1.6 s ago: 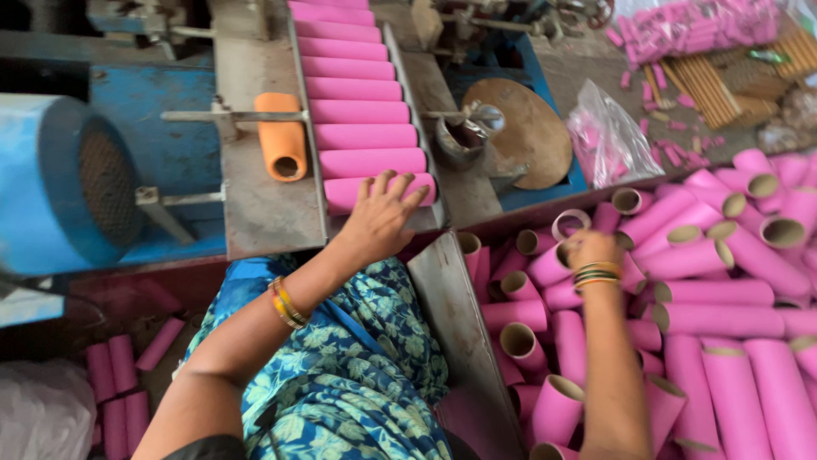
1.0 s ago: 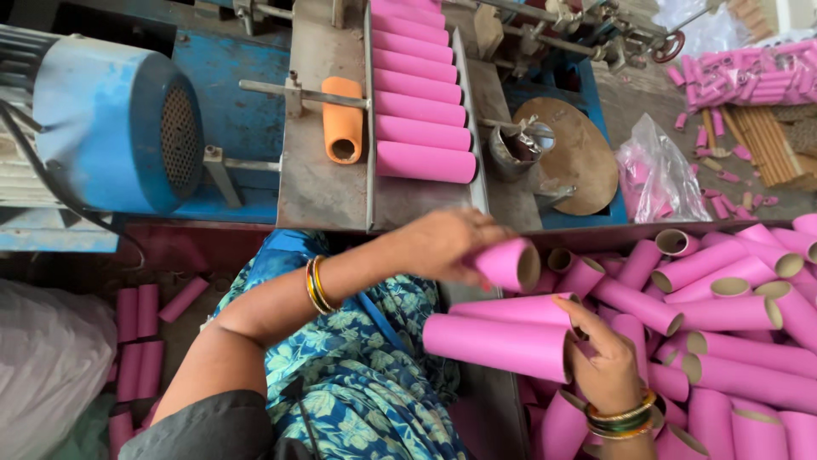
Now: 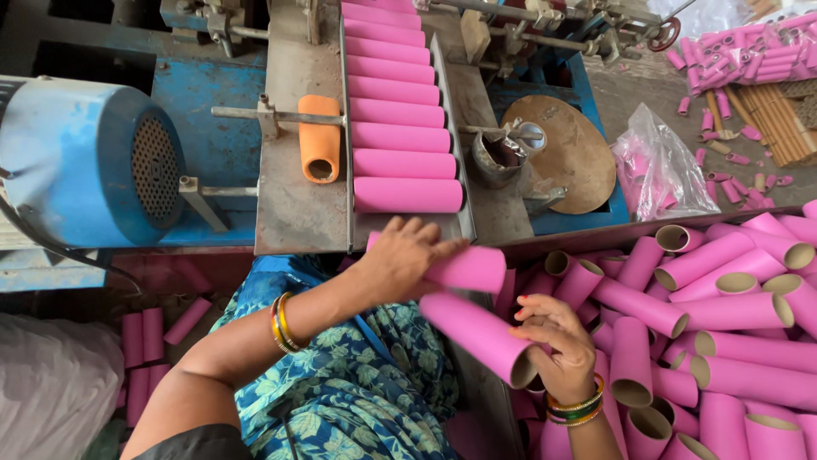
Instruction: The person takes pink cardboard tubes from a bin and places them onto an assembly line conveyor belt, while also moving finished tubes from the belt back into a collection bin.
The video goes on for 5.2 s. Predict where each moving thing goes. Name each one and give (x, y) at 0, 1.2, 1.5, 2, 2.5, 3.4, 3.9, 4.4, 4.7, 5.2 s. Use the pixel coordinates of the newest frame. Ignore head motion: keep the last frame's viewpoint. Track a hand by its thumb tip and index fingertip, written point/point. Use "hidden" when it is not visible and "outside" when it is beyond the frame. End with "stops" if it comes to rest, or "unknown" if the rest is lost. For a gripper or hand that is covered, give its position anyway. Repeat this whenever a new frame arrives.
pink cardboard tube: (440, 262) (391, 128) stops
pink cardboard tube: (475, 336) (406, 240) (410, 229) (393, 150) stops
pink cardboard tube: hidden hidden hidden hidden (569, 254) (396, 199) (396, 181) stops
pink cardboard tube: hidden hidden hidden hidden (583, 296) (453, 294) (449, 258) (403, 233) (401, 200) (379, 163)
pink cardboard tube: hidden hidden hidden hidden hidden hidden hidden hidden (592, 330) (464, 352)
left hand: (432, 292)/(466, 239) (410, 248)/(434, 213) (422, 240)/(442, 202) (517, 435)/(550, 359) outside/(558, 400) (460, 254)/(456, 194) (430, 287)/(458, 232) (400, 245)/(431, 209) (406, 240)/(428, 198) (459, 369)/(503, 314)
right hand: (521, 338)/(512, 329) (558, 259)/(573, 257) (567, 260)/(571, 259) (594, 264)/(606, 264) (646, 263)/(654, 260) (515, 265)/(518, 252) (536, 293)/(550, 282) (567, 289)/(580, 290) (632, 318)/(625, 316) (559, 402)/(553, 382)

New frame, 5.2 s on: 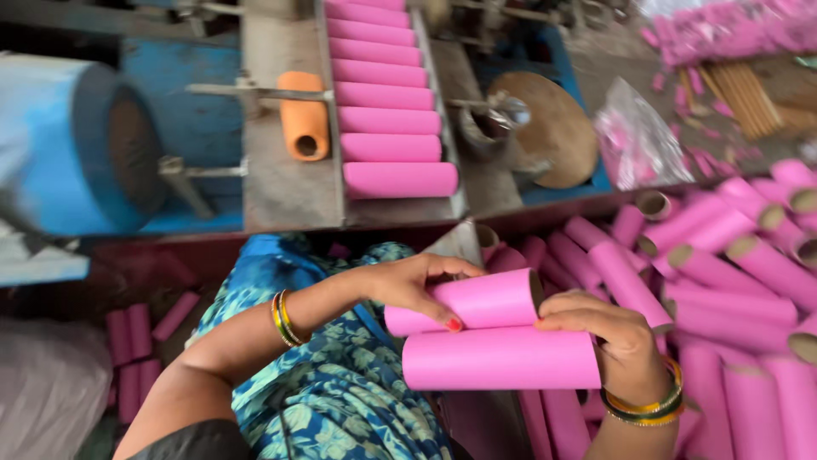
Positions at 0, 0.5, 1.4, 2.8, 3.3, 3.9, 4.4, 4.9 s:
pink cardboard tube: (462, 302) (379, 211) (358, 101) stops
pink cardboard tube: (500, 360) (486, 300) (386, 212) (371, 154) stops
pink cardboard tube: hidden hidden hidden (377, 215) (380, 179) stops
pink cardboard tube: hidden hidden hidden (595, 289) (396, 263) (356, 222) (387, 229) (387, 220)
left hand: (455, 328)/(491, 272) (407, 224)/(417, 181) (379, 211)/(391, 168) (389, 240)/(404, 180) (434, 296)/(470, 235) (409, 216)/(436, 187) (453, 247)/(474, 221) (461, 240)/(471, 223)
right hand: (553, 344)/(545, 327) (556, 279)/(538, 267) (503, 308)/(493, 293) (587, 289)/(607, 245) (509, 292)/(514, 258) (504, 344)/(513, 332) (507, 337)/(511, 325) (518, 345)/(522, 328)

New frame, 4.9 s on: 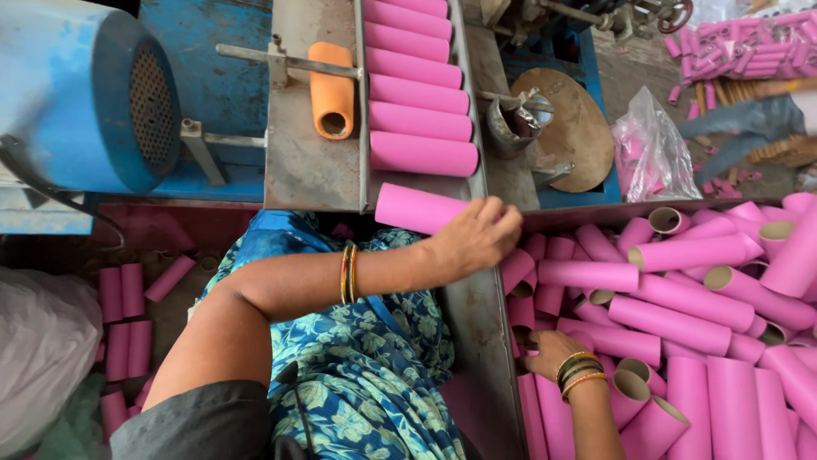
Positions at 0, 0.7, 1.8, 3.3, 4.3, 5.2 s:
pink cardboard tube: (428, 211) (446, 100) stops
pink cardboard tube: hidden (493, 227) (478, 46) stops
pink cardboard tube: hidden hidden (474, 207) (480, 71) stops
pink cardboard tube: hidden hidden hidden (429, 211) (442, 185) (467, 137)
pink cardboard tube: hidden hidden hidden hidden (552, 247) (422, 200)
left hand: (494, 245)/(506, 231) (469, 253)/(522, 209) (449, 243)/(492, 200) (423, 218)/(452, 181) (468, 273)/(496, 204) (402, 205)/(432, 171)
right hand: (522, 362)/(529, 346) (555, 224)/(553, 217) (530, 237)/(535, 226) (498, 260)/(502, 246) (566, 248)/(576, 243) (495, 261)/(492, 254)

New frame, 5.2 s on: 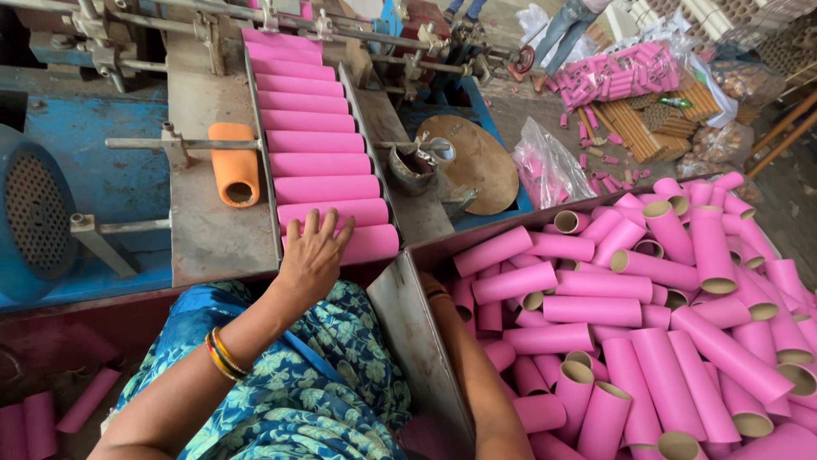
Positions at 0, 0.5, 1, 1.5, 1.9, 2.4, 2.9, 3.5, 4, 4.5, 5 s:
pink cardboard tube: (342, 245) (326, 212) (326, 212) (326, 212) (326, 212) (326, 212) (326, 212) (326, 212) (326, 212) hidden hidden
pink cardboard tube: hidden (465, 235) (370, 260) (333, 240) (324, 235) (294, 206) stops
pink cardboard tube: hidden hidden (495, 258) (455, 273) (484, 250) (358, 271) (304, 252) (279, 222) stops
pink cardboard tube: hidden hidden hidden hidden (508, 281) (508, 326) (482, 315) (386, 296) (355, 244) (354, 242) (341, 219)
left hand: (329, 253)/(349, 215) (446, 283)/(457, 207) (361, 292)/(373, 227) (328, 246)/(350, 211) (393, 286)/(391, 207) (388, 275)/(427, 238) (412, 294)/(402, 216) (371, 322)/(404, 274) (346, 253)/(371, 210) (341, 252)/(356, 218) (356, 267)/(371, 225)
right hand: (441, 282)/(436, 276) (553, 266)/(561, 213) (513, 255)/(536, 241) (487, 274)/(490, 267) (532, 266)/(532, 259) (571, 307)/(576, 314) (542, 289)/(542, 291) (493, 276)/(504, 259) (487, 304)/(482, 277) (483, 308)/(487, 281) (464, 301)/(460, 282)

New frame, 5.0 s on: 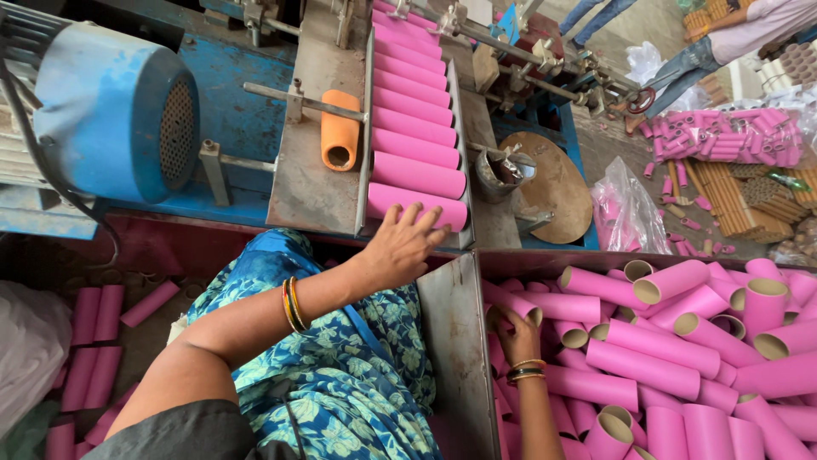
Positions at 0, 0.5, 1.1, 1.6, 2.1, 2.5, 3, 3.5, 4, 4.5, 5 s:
pink cardboard tube: (416, 208) (426, 156) (426, 156) (426, 156) (426, 156) (426, 156) (426, 156) (426, 156) (426, 156) (426, 156) hidden
pink cardboard tube: (511, 302) (515, 314) (525, 347) (418, 230) (428, 181) stops
pink cardboard tube: hidden hidden (459, 409) (512, 363) (446, 304) (413, 246) (425, 200) (439, 188) stops
pink cardboard tube: hidden hidden hidden hidden hidden hidden (547, 318) (487, 287) (441, 257) (440, 177) (440, 177)
pink cardboard tube: hidden hidden hidden hidden hidden hidden hidden hidden (523, 337) (596, 319) (422, 248)
pink cardboard tube: hidden hidden hidden hidden hidden hidden hidden hidden hidden (632, 413) (694, 428)
left hand: (419, 256)/(447, 222) (454, 316)/(489, 276) (477, 365)/(517, 280) (412, 238)/(437, 205) (435, 329)/(475, 286) (411, 258)/(437, 227) (423, 276)/(452, 222) (459, 316)/(515, 278) (427, 267)/(466, 240) (481, 330)/(525, 262) (433, 257)/(470, 235)
right hand: (498, 326)/(500, 306) (497, 303)/(496, 292) (544, 391)/(539, 381) (592, 363)/(586, 352) (544, 312)/(531, 302) (520, 340)/(520, 339) (544, 328)/(543, 328) (585, 349)/(594, 339) (524, 369)/(542, 355) (589, 364)/(636, 344) (557, 377)/(597, 343)

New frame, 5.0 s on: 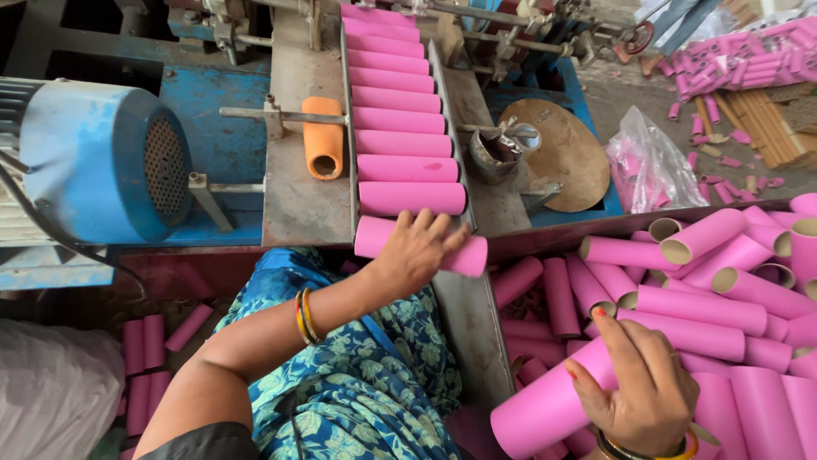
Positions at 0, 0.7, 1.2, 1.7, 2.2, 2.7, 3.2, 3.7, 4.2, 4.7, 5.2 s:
pink cardboard tube: (421, 245) (423, 188) stops
pink cardboard tube: (562, 402) (526, 300) (438, 230) (427, 231) (430, 198) (418, 155) stops
pink cardboard tube: hidden hidden hidden hidden (723, 410) (760, 362) (407, 213) (421, 199) (460, 164) stops
pink cardboard tube: hidden hidden hidden hidden hidden hidden (421, 298) (420, 234) (471, 186) stops
pink cardboard tube: hidden hidden hidden hidden hidden hidden hidden hidden hidden (553, 297) (461, 264)
left hand: (435, 252)/(467, 223) (468, 348)/(492, 295) (420, 245)/(450, 204) (418, 256)/(436, 210) (422, 267)/(438, 215) (446, 293)/(465, 236) (442, 254)/(457, 171) (459, 219)/(451, 181) (395, 225)/(392, 177) (449, 277)/(465, 221) (428, 287)/(461, 229)
right hand: (567, 353)/(604, 311) (516, 301)/(539, 273) (556, 297)/(583, 274) (687, 368)/(757, 329) (689, 405)/(735, 367) (730, 394)/(791, 352) (503, 260)/(468, 255) (470, 244)/(448, 233) (549, 252)/(552, 232) (562, 316)/(574, 286) (582, 353)/(570, 323)

